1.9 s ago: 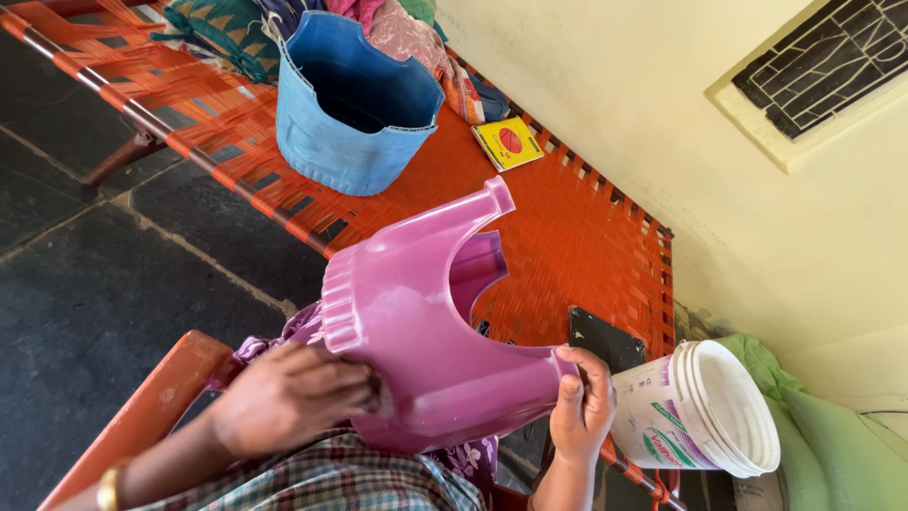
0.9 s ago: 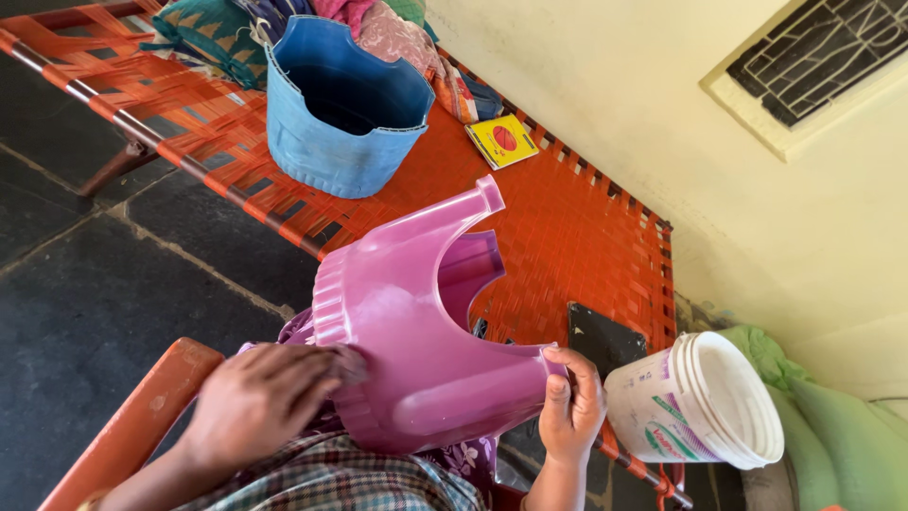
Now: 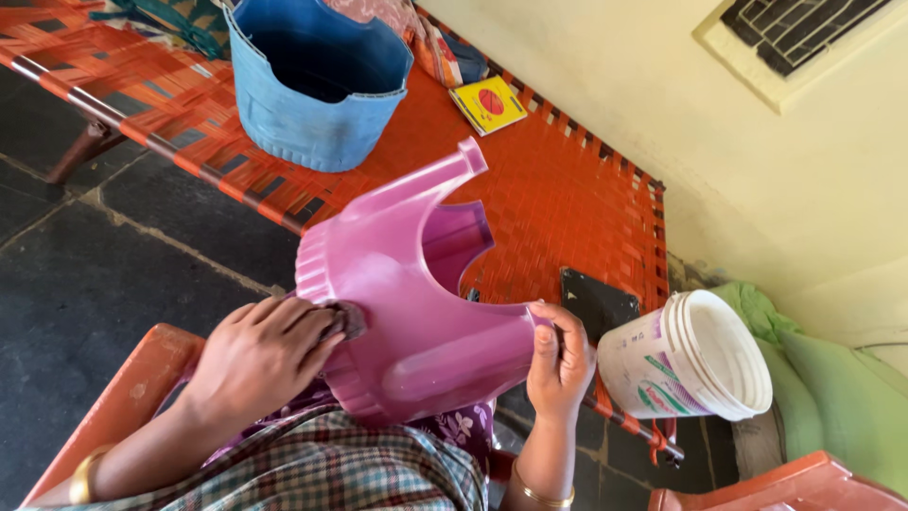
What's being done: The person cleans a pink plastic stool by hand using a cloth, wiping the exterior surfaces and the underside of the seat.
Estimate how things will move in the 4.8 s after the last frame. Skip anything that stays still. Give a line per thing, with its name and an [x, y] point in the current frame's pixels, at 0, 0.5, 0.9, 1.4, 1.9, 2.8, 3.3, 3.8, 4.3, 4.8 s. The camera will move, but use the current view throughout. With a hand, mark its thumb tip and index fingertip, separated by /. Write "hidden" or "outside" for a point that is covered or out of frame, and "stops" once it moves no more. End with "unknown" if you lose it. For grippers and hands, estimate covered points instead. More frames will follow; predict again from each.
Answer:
pink plastic stool: [409, 295] [411, 293] [406, 295] [417, 295] [407, 299] [380, 288] [397, 279] [371, 275] stops
dark mauve cloth: [340, 321] [342, 386] [357, 376] [355, 373] [317, 291] [504, 387] [712, 447] [508, 319] [558, 356] [512, 327]
left hand: [335, 338]/[325, 323] [324, 410]/[330, 377] [337, 404]/[345, 369] [338, 393]/[344, 363] [322, 258]/[324, 245] [467, 365]/[473, 289] [483, 371]/[488, 270] [462, 400]/[447, 292] [483, 396]/[462, 302] [467, 337]/[459, 307]
right hand: [543, 327]/[541, 311] [547, 332]/[547, 314] [536, 334]/[536, 315] [545, 328]/[546, 314] [555, 358]/[548, 291] [546, 387]/[556, 363] [771, 472]/[783, 451] [480, 332]/[538, 307] [592, 347]/[600, 333] [478, 333]/[498, 310]

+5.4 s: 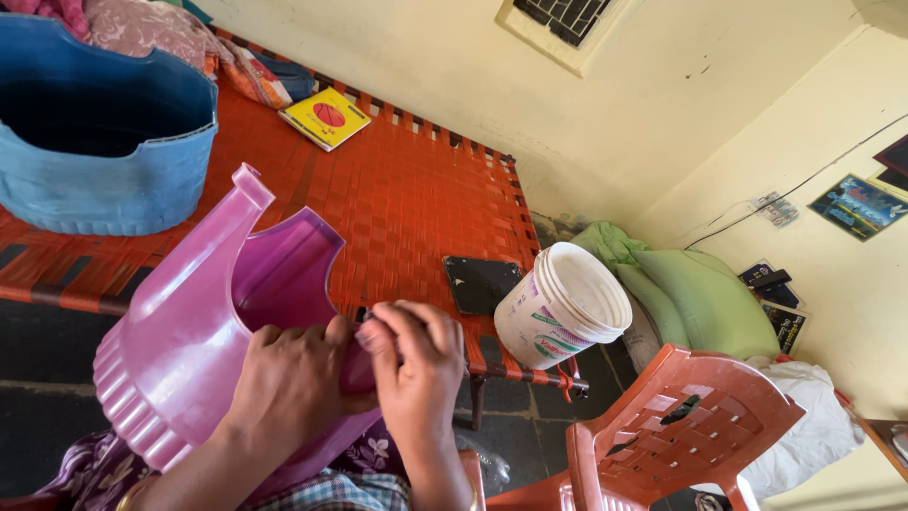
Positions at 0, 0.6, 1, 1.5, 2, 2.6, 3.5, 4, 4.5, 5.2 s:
pink plastic stool: [234, 341] [228, 345] [220, 347] [232, 338] [233, 345] [236, 343] [252, 327] [229, 320] [299, 374] [283, 366]
dark mauve cloth: [369, 334] [382, 334] [367, 339] [386, 350] [380, 359] [374, 349] [374, 359] [494, 357] [494, 377] [258, 299]
left hand: [378, 399]/[333, 341] [375, 403]/[333, 337] [369, 402]/[325, 344] [368, 401]/[324, 354] [360, 394]/[325, 352] [354, 399]/[318, 355] [276, 353]/[248, 358] [116, 281]/[145, 300] [154, 297]/[181, 292] [166, 295]/[185, 298]
right hand: [369, 326]/[383, 309] [371, 321]/[382, 314] [364, 326]/[377, 317] [359, 365]/[369, 340] [360, 344]/[378, 340] [352, 361]/[365, 348] [369, 343]/[388, 341] [531, 348]/[532, 317] [468, 400]/[494, 373] [240, 357]/[269, 268]

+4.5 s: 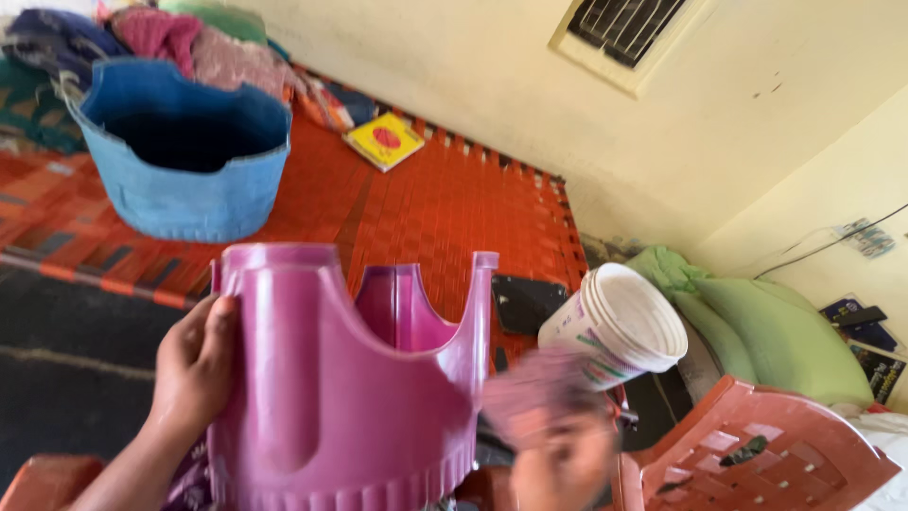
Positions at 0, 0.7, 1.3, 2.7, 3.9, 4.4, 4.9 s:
pink plastic stool: [348, 380] [333, 372] [329, 352] [359, 373] [363, 389] [355, 391] [335, 380]
dark mauve cloth: [536, 395] [313, 308] [349, 401] [308, 409] [283, 446] [323, 356] [356, 377]
left hand: [226, 304]/[248, 300] [236, 302]/[251, 306] [217, 270]/[239, 291] [255, 293]/[271, 310] [230, 336]/[280, 305] [202, 371]/[270, 323] [176, 344]/[250, 319]
right hand: [510, 416]/[536, 390] [295, 361]/[323, 279] [362, 464]/[358, 400] [272, 445]/[240, 395] [324, 483]/[282, 453] [339, 386]/[325, 337] [364, 412]/[347, 380]

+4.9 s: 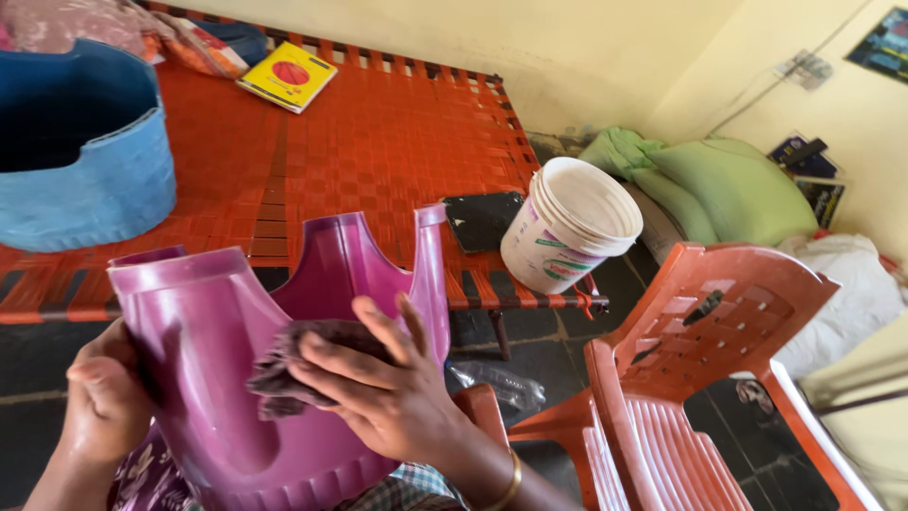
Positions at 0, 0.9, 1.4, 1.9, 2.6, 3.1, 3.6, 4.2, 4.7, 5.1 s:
pink plastic stool: [291, 369] [296, 365] [319, 370] [317, 370] [316, 375] [326, 371] [322, 371] [314, 369] [315, 370] [304, 336]
dark mauve cloth: [305, 366] [426, 255] [435, 273] [439, 279] [369, 399] [262, 356] [400, 379] [433, 319] [265, 335] [269, 407]
left hand: [83, 380]/[177, 328] [116, 364]/[166, 312] [249, 260]/[223, 226] [251, 266]/[201, 308] [244, 266]/[206, 309] [227, 332]/[193, 308] [246, 353]/[202, 318] [270, 256]/[217, 302] [262, 271]/[239, 300] [233, 204]/[212, 245]
right hand: [323, 398]/[293, 372] [429, 283]/[434, 254] [430, 297]/[442, 269] [429, 286]/[435, 252] [352, 401]/[364, 388] [275, 392]/[241, 362] [389, 394]/[397, 378] [420, 327]/[434, 313] [267, 377]/[271, 340] [286, 436]/[245, 422]

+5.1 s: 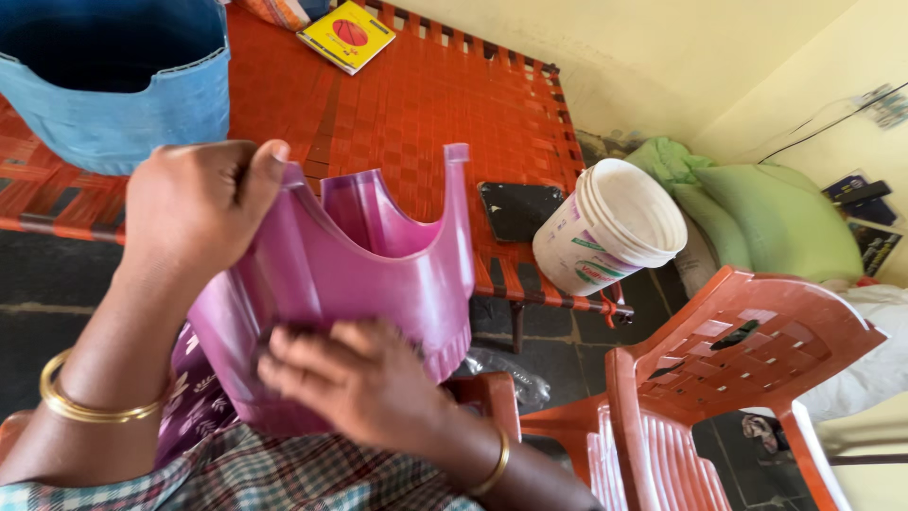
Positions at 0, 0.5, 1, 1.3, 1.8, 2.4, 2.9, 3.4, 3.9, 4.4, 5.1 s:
pink plastic stool: [333, 291] [305, 289] [295, 329] [284, 331] [279, 333] [269, 315] [282, 329] [278, 323] [266, 317] [268, 310] [262, 331]
dark mauve cloth: [291, 355] [410, 342] [498, 357] [418, 291] [411, 297] [347, 362] [350, 282] [444, 277] [434, 334] [417, 328] [330, 244]
left hand: [284, 145]/[257, 185] [230, 148]/[210, 187] [139, 141]/[148, 192] [88, 142]/[123, 188] [347, 331]/[327, 239] [271, 400]/[298, 268] [286, 407]/[301, 282] [295, 405]/[291, 283] [297, 337]/[284, 274] [296, 347]/[304, 254] [310, 355]/[319, 262]
right hand: [303, 386]/[267, 365] [405, 360]/[395, 343] [482, 369]/[496, 350] [414, 315]/[426, 256] [405, 345]/[431, 260] [343, 398]/[340, 373] [347, 307]/[367, 289] [432, 278]/[459, 264] [425, 365]/[436, 341] [422, 352]/[435, 333] [296, 278]/[327, 206]

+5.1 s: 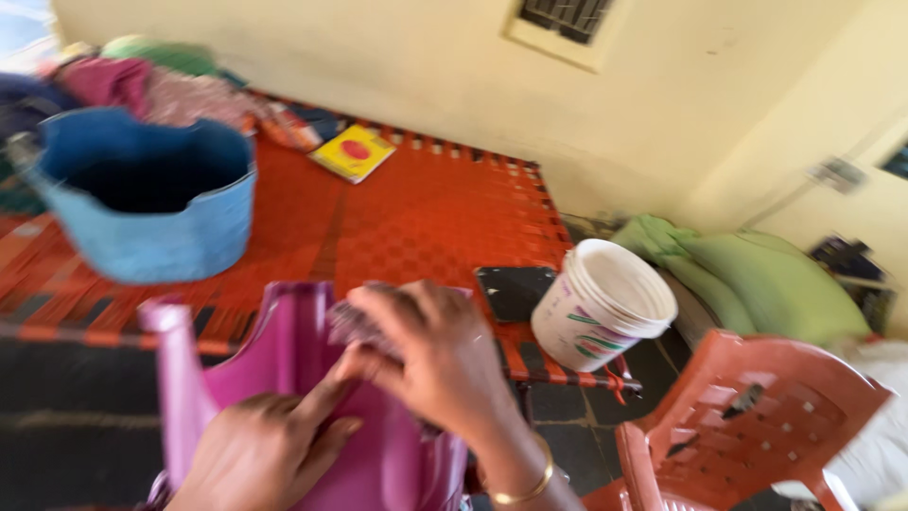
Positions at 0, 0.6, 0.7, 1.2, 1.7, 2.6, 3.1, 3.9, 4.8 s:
pink plastic stool: [305, 412] [311, 410] [314, 405] [317, 393] [316, 381] [328, 380] [334, 399] [351, 395] [371, 408]
dark mauve cloth: [362, 326] [382, 325] [384, 337] [414, 495] [419, 328] [471, 372] [469, 405] [433, 438] [376, 432]
left hand: [347, 431]/[351, 344] [359, 424]/[363, 340] [358, 428]/[358, 345] [348, 455]/[351, 337] [327, 440]/[322, 326] [295, 445]/[296, 342] [198, 392]/[186, 341] [272, 318]/[252, 330] [306, 299]/[274, 323]
right hand: [336, 358]/[357, 295] [377, 357]/[369, 303] [382, 387]/[377, 323] outside/[398, 492] [422, 346]/[421, 314] [477, 379]/[468, 366] [464, 434]/[476, 395] [425, 458]/[439, 427] [375, 459]/[375, 439]

